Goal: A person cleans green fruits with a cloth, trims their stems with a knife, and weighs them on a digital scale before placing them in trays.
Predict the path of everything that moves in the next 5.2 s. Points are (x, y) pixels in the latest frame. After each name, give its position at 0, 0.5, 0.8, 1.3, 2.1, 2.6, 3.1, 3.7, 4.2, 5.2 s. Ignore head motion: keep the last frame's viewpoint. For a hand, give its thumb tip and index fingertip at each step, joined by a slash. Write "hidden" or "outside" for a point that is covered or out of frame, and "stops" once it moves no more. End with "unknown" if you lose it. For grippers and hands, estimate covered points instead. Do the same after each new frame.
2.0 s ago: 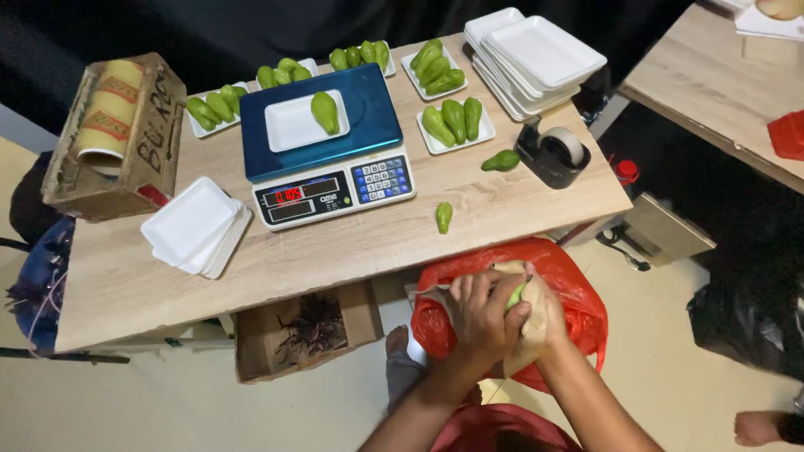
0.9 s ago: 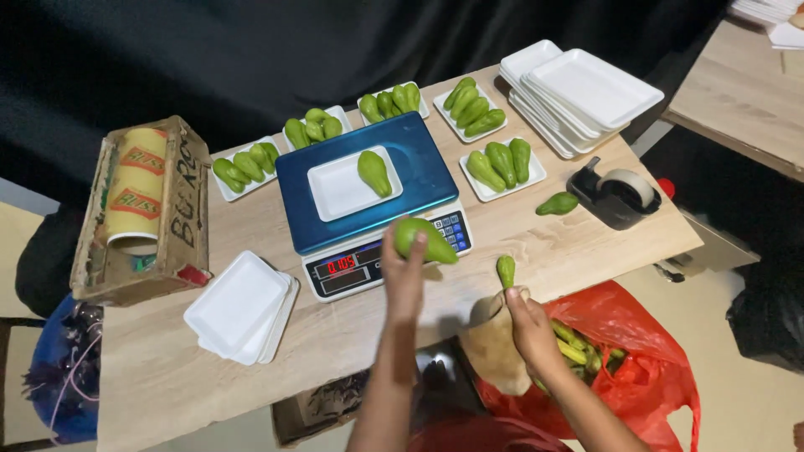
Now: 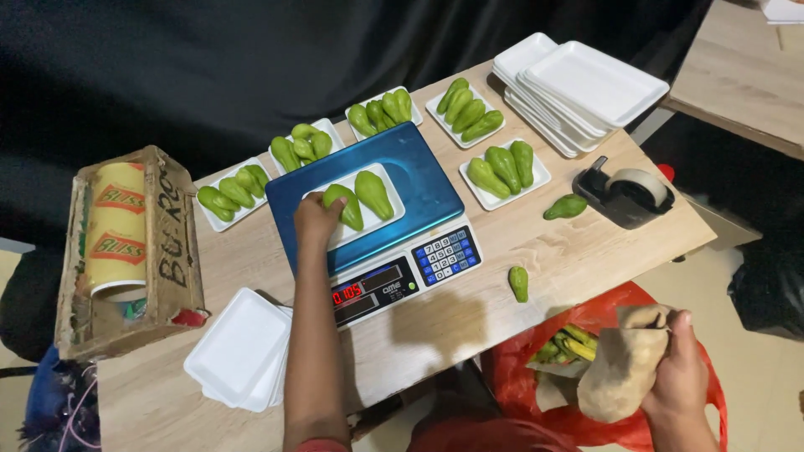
tan cloth: (622, 364) (666, 373) (800, 415) outside outside outside outside outside outside outside
small green chayote: hidden hidden hidden hidden hidden hidden hidden hidden (567, 377) (544, 236)
small chayote with stem: hidden hidden hidden hidden hidden hidden hidden hidden (556, 360) (538, 284)
left hand: (344, 199)/(330, 198) (336, 201)/(311, 194) (448, 261)/(454, 252) (556, 375)/(540, 362) (508, 373)/(505, 365) (536, 400)/(535, 399) (542, 372)/(508, 366) (549, 366)/(521, 369) (574, 373)/(583, 365) (560, 260)/(549, 229)
right hand: (685, 311)/(633, 323) (758, 338)/(689, 330) outside outside outside outside outside outside outside outside

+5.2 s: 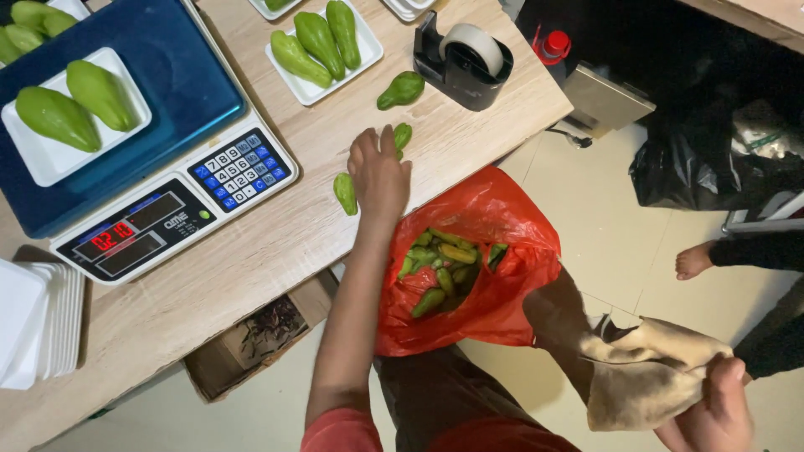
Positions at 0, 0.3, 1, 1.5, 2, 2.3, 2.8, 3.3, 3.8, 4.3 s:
tan cloth: (634, 364) (615, 359) (649, 380) (635, 368) (640, 376) (638, 377) (633, 375) (588, 373) (576, 381) (581, 387)
small green chayote: (401, 137) (412, 150) stops
small chayote with stem: (400, 198) (388, 169) stops
pear-shaped green chayote: hidden hidden hidden hidden hidden hidden (449, 269) (421, 240) (352, 147) (360, 140)
small slim green chayote: hidden hidden hidden hidden hidden hidden (444, 309) (388, 283) hidden hidden
left hand: (405, 164)/(387, 127) (468, 285)/(465, 289) (437, 251)/(429, 245) (446, 273)/(428, 261) (447, 270)/(424, 262) (441, 267)/(436, 268) (447, 288)/(455, 280) (422, 269)/(404, 257) (348, 169)/(339, 163) (349, 161)/(325, 137)
right hand: (739, 361)/(649, 332) (719, 352)/(639, 320) (769, 380)/(663, 346) (742, 361)/(651, 324) (744, 374)/(702, 355) (741, 377)/(702, 361) (732, 369)/(650, 333) (681, 360)/(582, 337) (672, 370)/(568, 338) (687, 384)/(560, 346)

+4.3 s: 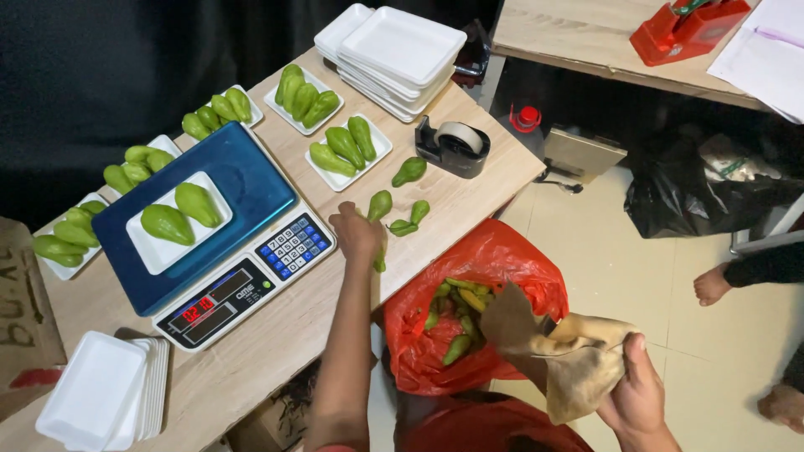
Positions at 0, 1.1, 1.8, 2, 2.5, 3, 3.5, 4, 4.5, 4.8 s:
tan cloth: (572, 354) (594, 366) (561, 363) (556, 365) (597, 384) (625, 375) (599, 370) (631, 376) (628, 384) (622, 381)
light green chayote: hidden hidden hidden hidden hidden hidden (472, 251) (480, 218) (442, 176) (443, 188)
left hand: (372, 222)/(352, 207) (455, 347)/(451, 356) (321, 373)/(326, 394) (260, 412)/(286, 430) (459, 313)/(450, 298) (452, 318)/(448, 297) (459, 252)/(461, 236) (473, 217)/(471, 196) (445, 181)/(425, 170) (492, 246)/(487, 259)
right hand: (639, 333)/(553, 329) (655, 339)/(574, 335) (604, 319)/(550, 326) (599, 319)/(543, 329) (643, 346)/(580, 351) (677, 365)/(675, 346) (644, 335)/(577, 363) (682, 347)/(605, 364) (684, 351)/(608, 362) (674, 356)/(612, 354)

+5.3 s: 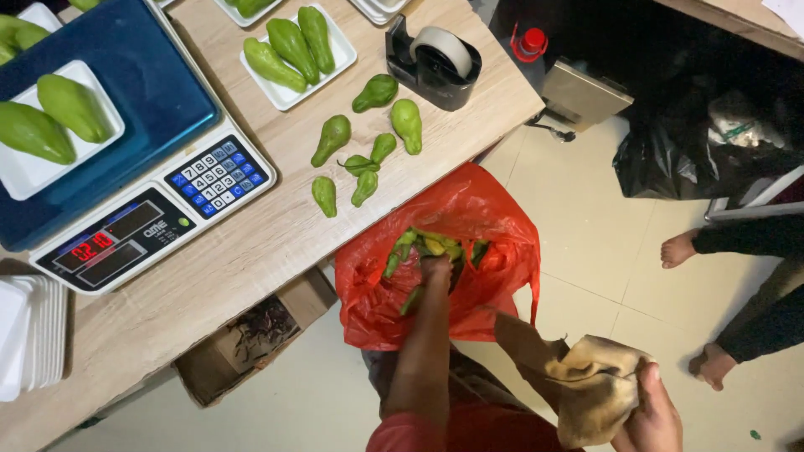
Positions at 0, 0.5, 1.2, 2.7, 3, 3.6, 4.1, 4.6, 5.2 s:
tan cloth: (584, 382) (562, 361) (533, 345) (591, 383) (571, 372) (529, 358) (536, 355) (539, 353) (558, 376)
yellowish slim chayote: hidden (432, 260) (293, 236) (344, 175) stops
large ridged green chayote: hidden hidden hidden hidden (438, 264) (399, 294) (316, 244) (316, 213) (306, 217)
left hand: (449, 252)/(449, 263) (446, 280)/(431, 267) (315, 257)/(301, 234) (413, 267)/(411, 254) (435, 279)/(420, 259) (406, 317)/(364, 279) (321, 244)/(291, 224) (314, 213)/(297, 194) (410, 273)/(410, 266)
right hand: (650, 362)/(596, 345) (614, 335)/(548, 331) (586, 308)/(523, 310) (657, 364)/(576, 351) (628, 347)/(565, 335) (584, 324)/(518, 321) (594, 321)/(528, 316) (600, 320)/(541, 314) (620, 350)/(535, 345)

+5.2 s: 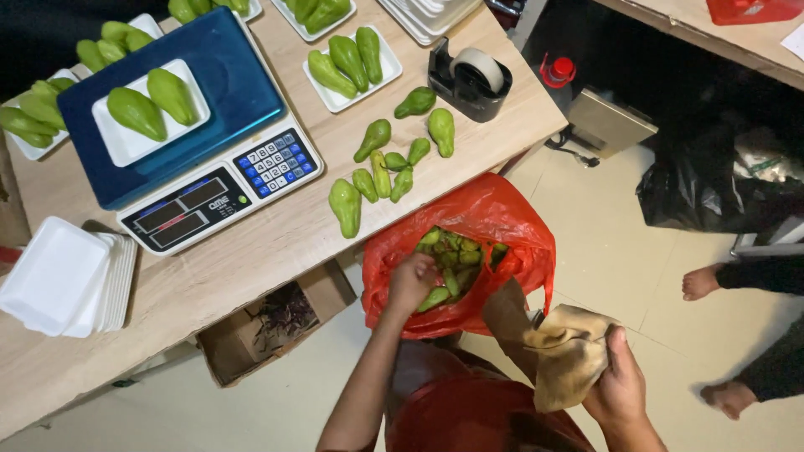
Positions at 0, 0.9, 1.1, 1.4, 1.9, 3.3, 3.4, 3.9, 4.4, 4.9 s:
tan cloth: (563, 352) (587, 364) (599, 375) (598, 357) (593, 361) (590, 359) (590, 354) (594, 345) (599, 359) (599, 361)
left hand: (430, 269)/(431, 262) (412, 265)/(403, 265) (430, 261)/(403, 271) (420, 267)/(404, 274) (428, 259)/(409, 267) (415, 239)/(425, 236) (418, 239)/(431, 235) (440, 228)/(413, 245) (434, 226)/(410, 249) (429, 255)/(431, 253)
right hand: (620, 327)/(544, 325) (654, 345)/(592, 335) (667, 356)/(606, 344) (663, 344)/(595, 331) (654, 340)/(596, 331) (643, 349)/(618, 341) (636, 355)/(640, 342) (630, 343)/(659, 341) (653, 353)/(619, 341) (654, 345)/(607, 336)

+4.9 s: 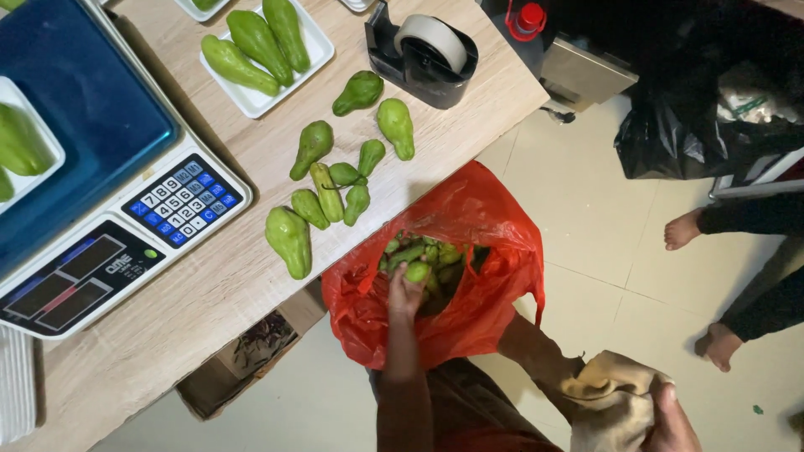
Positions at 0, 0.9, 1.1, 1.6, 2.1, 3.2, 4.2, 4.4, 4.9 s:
tan cloth: (603, 397) (589, 405) (588, 407) (557, 400) (497, 367) (472, 355) (438, 320) (433, 332) (474, 320)
large ridged green chayote: (289, 240) (289, 240) (289, 240) (289, 240) (289, 240) (289, 240) (305, 221) (317, 251) hidden
handful of green chayotes: hidden hidden (422, 264) (398, 306) (346, 171) (356, 125) stops
round green chayote: hidden hidden hidden hidden hidden hidden (286, 158) (294, 149) (323, 192)
left hand: (403, 261)/(406, 257) (445, 270)/(423, 247) (443, 274)/(425, 255) (386, 300)/(401, 260) (351, 149)/(344, 129) (297, 163)/(284, 124) (320, 229)/(275, 200) (316, 170)/(289, 140) (314, 206)/(320, 163)
right hand: (665, 379)/(609, 363) (652, 386)/(583, 364) (651, 389)/(578, 371) (615, 376)/(555, 360) (562, 346)/(513, 331) (534, 329)/(482, 311) (496, 300)/(448, 282) (486, 306)/(446, 297) (548, 310)/(498, 271)

